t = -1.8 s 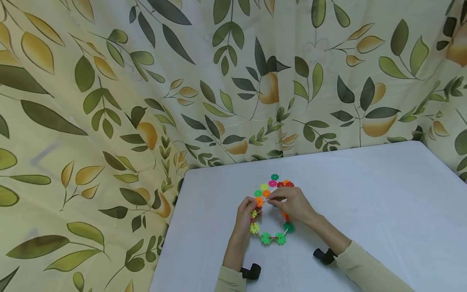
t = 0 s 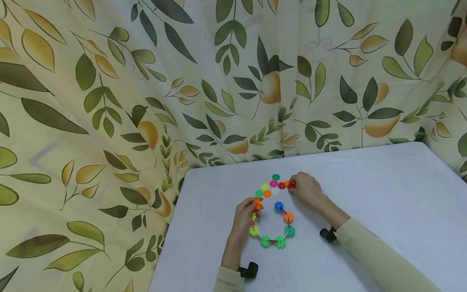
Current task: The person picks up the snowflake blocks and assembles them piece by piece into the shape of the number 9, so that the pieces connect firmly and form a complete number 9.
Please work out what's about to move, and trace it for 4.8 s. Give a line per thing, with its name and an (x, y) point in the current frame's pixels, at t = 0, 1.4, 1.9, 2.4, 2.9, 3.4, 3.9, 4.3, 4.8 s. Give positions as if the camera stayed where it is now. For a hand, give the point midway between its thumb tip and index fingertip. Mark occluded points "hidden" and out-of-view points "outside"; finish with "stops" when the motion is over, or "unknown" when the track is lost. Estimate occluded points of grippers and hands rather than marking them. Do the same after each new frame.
red snowflake block: (292, 185) (271, 198) (270, 200) (270, 199) (268, 201) (265, 199) stops
orange snowflake block: (287, 183) (287, 183) (287, 183) (287, 183) (287, 183) (289, 184) (275, 190) (270, 196) (270, 199)
right hand: (298, 187) (281, 196) (280, 200) (281, 195) (292, 183) (296, 184) (284, 192) (279, 199) (278, 201)

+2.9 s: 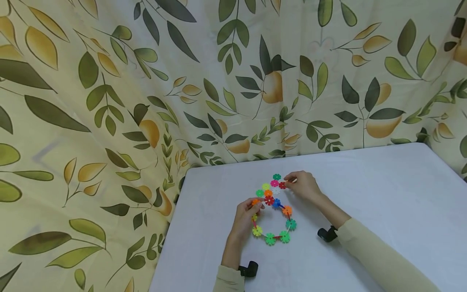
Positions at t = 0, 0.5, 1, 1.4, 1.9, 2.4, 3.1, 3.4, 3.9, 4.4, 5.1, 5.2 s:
red snowflake block: (269, 200) (266, 199) (263, 199) (263, 198) (264, 199) (265, 201) (264, 200) (264, 201) (263, 200) (258, 200) stops
orange snowflake block: (288, 182) (290, 183) (276, 190) (272, 196) (272, 198) (271, 200) (271, 199) (270, 200) hidden hidden hidden hidden
right hand: (293, 182) (297, 184) (285, 191) (280, 199) (279, 201) (280, 201) (278, 200) (282, 197) (285, 199) (283, 198) stops

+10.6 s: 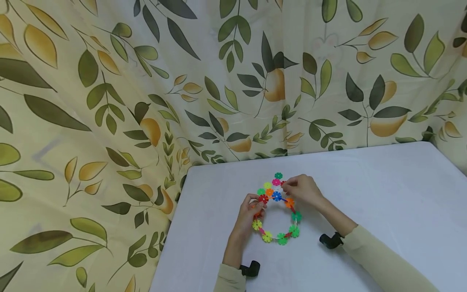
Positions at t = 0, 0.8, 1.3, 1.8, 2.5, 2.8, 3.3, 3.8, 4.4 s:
red snowflake block: (284, 184) (284, 184) (271, 186) (267, 190) (267, 192) (266, 192) (265, 194) (265, 195) (263, 198)
right hand: (290, 187) (292, 183) (278, 182) (274, 186) (273, 188) (269, 190) (268, 190) (270, 191) (269, 193)

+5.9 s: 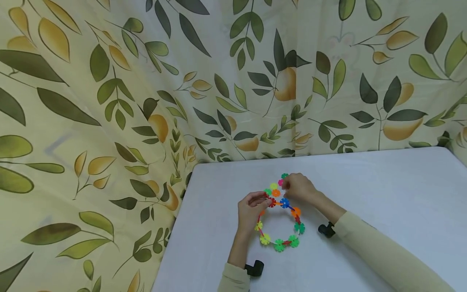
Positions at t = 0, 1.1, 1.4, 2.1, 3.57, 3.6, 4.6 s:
white snowflake block: (283, 191) (268, 186) (268, 188) (268, 192) stops
right hand: (291, 192) (279, 182) (279, 185) (277, 190) (280, 190) (280, 189) (287, 195)

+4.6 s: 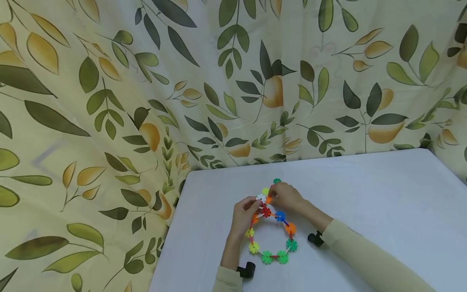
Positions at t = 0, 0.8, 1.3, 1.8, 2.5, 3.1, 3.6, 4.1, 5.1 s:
white snowflake block: (260, 199) (256, 201) (259, 200) (259, 199) (257, 200) (257, 202) (255, 201) (252, 200) (250, 201)
orange snowflake block: (269, 200) (264, 195) (264, 193) (261, 193) (262, 193) (261, 193) (259, 194) (255, 193) (252, 196)
right hand: (278, 199) (273, 194) (274, 193) (271, 193) (270, 192) (269, 195) (269, 190) (267, 198) (275, 197)

